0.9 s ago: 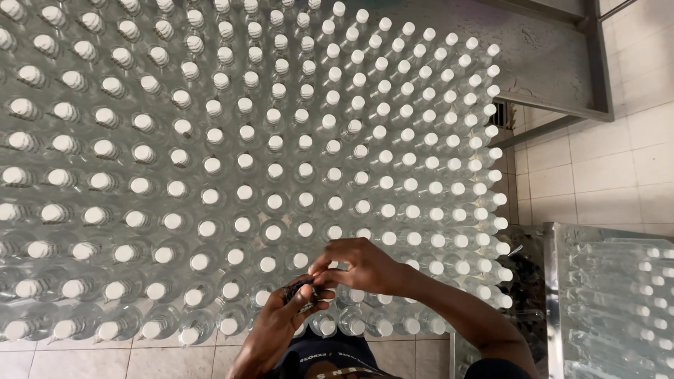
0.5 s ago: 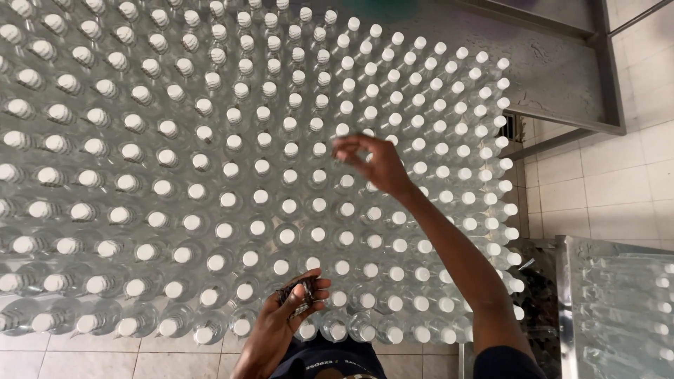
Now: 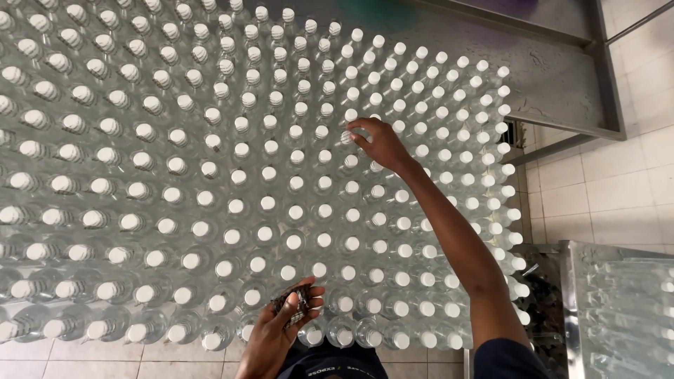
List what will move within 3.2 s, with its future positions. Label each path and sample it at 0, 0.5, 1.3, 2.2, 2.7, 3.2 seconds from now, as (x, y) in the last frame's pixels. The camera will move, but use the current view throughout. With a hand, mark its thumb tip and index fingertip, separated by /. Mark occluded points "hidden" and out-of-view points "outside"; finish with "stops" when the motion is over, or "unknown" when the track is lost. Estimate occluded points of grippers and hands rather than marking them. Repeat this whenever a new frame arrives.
bunch of black-printed plastic cap seals: (294, 302) (293, 300) (316, 288) hidden hidden (304, 290)
clear plastic cap seal: hidden hidden (326, 268) (372, 103) (376, 118) (374, 120)
left hand: (294, 296)/(311, 282) (295, 293)/(312, 280) (320, 278)/(336, 272) unknown
right hand: (351, 136)/(347, 129) (346, 143)/(342, 128) (330, 278)/(324, 269) (373, 101)/(367, 90) (375, 125)/(375, 112) (371, 127)/(366, 113)

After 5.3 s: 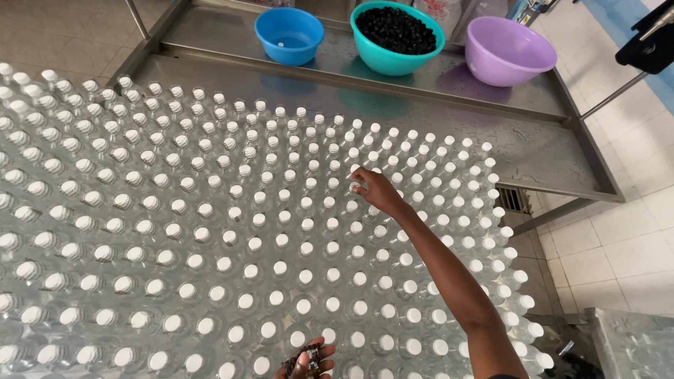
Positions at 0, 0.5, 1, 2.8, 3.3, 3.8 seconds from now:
bunch of black-printed plastic cap seals: hidden hidden (307, 358) hidden (323, 357) (333, 341)
clear plastic cap seal: hidden hidden hidden (385, 171) (377, 173) (365, 176)
right hand: (352, 191)/(351, 178) (355, 194)/(349, 182) (353, 213)/(349, 200) (375, 178)/(374, 162) (379, 189)/(375, 178) (345, 340)/(338, 325)

